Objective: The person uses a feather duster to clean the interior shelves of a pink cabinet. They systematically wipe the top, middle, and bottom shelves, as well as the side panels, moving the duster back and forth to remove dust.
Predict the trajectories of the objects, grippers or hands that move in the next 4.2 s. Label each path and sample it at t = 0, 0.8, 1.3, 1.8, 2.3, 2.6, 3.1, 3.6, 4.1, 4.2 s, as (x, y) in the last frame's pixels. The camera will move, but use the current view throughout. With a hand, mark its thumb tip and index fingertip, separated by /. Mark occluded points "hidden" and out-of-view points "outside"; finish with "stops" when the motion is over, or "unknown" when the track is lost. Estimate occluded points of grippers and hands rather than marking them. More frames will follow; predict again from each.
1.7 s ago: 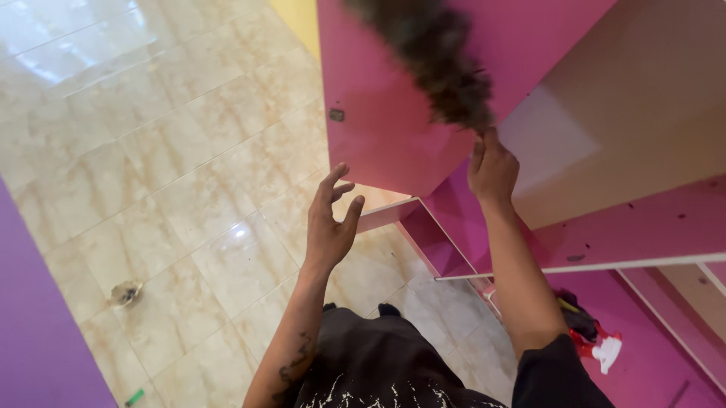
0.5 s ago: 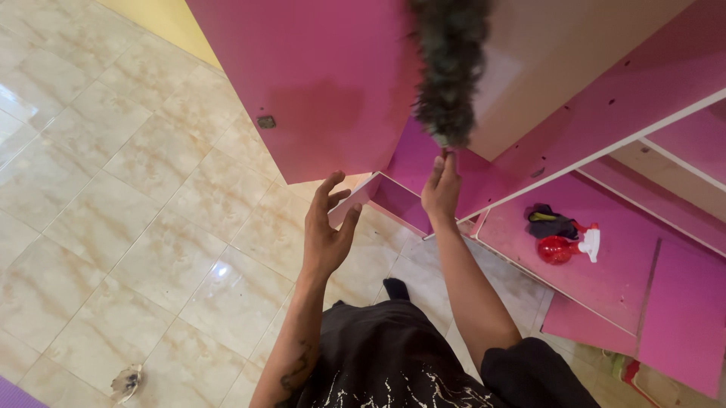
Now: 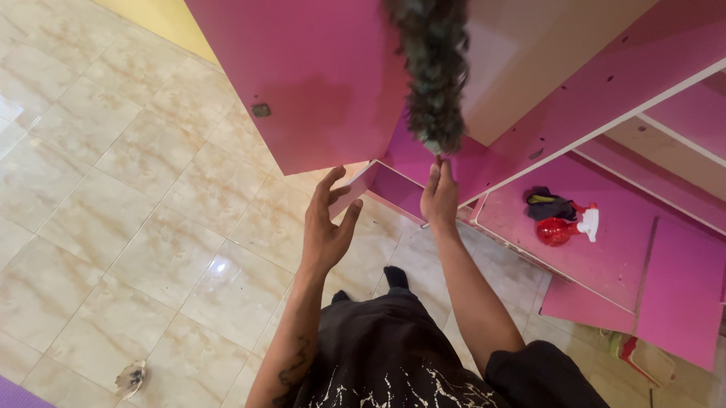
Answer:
dark feather duster: (434, 74) (467, 47) (416, 11) (355, 53) (356, 78) (364, 64) (371, 91) (365, 100) (355, 120) (358, 123)
left hand: (359, 203)/(341, 167) (344, 202)/(325, 173) (361, 177)/(337, 150) (395, 139)/(360, 114) (410, 140)/(378, 122) (417, 150)/(383, 138) (422, 153)/(392, 141) (421, 158)/(390, 150) (403, 172)/(377, 164) (401, 173)/(375, 168)
right hand: (434, 163)/(433, 162) (488, 106)/(490, 87) (496, 41)/(495, 39) (458, 48)/(461, 47) (448, 79)/(453, 78) (451, 81)/(451, 79) (460, 101)/(458, 98) (451, 113)/(451, 112) (432, 125)/(437, 126) (431, 127)/(436, 126)

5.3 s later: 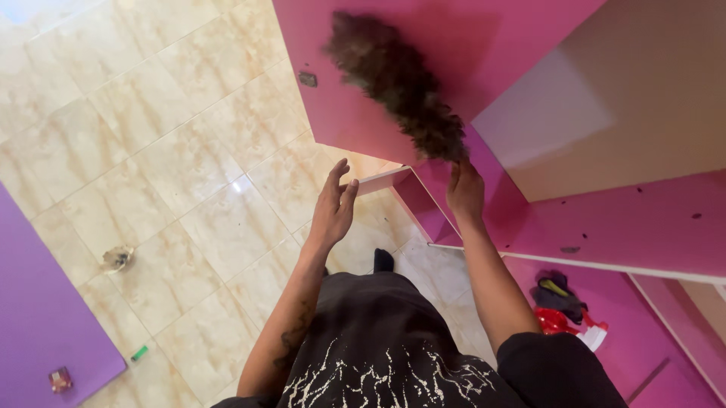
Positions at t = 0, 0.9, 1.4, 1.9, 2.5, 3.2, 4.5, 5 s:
dark feather duster: (399, 88) (494, 113) (480, 139) (453, 150) (434, 94) (439, 43) (436, 105) (404, 140)
left hand: (354, 180)/(344, 159) (319, 183)/(318, 161) (322, 188)/(321, 165) (322, 192)/(322, 167) (294, 157)/(295, 131) (274, 48)/(286, 18) (272, 86)/(287, 59) (283, 122)/(297, 93)
right hand: (457, 164)/(458, 151) (446, 195)/(449, 188) (424, 222)/(418, 223) (412, 229)/(413, 224) (384, 186)/(390, 177) (367, 116)/(368, 116) (350, 120)/(335, 117) (323, 159)/(308, 161)

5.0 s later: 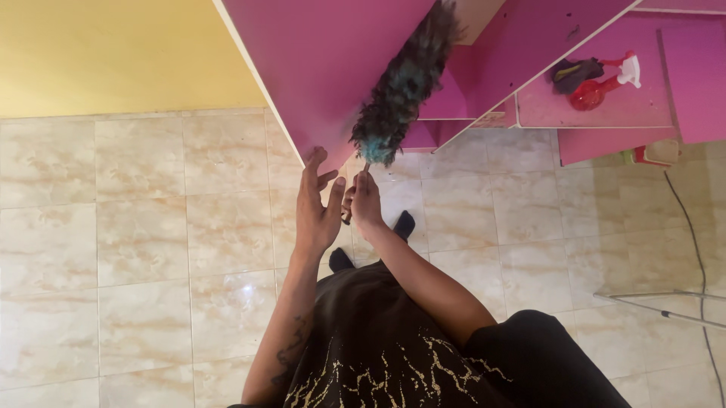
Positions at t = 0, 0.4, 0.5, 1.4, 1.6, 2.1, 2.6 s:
dark feather duster: (403, 88) (407, 79) (403, 88) (380, 98) (374, 98) (382, 108) (385, 119)
left hand: (340, 180)/(320, 150) (346, 186)/(323, 155) (344, 187)/(322, 158) (329, 212)/(308, 186) (330, 208)/(311, 182) (328, 206)/(318, 178) (322, 207)/(312, 175)
right hand: (363, 171)/(355, 186) (372, 160)/(363, 175) (368, 168)/(361, 182) (353, 186)/(344, 199) (347, 190)/(339, 204) (348, 188)/(336, 198) (355, 187)/(342, 197)

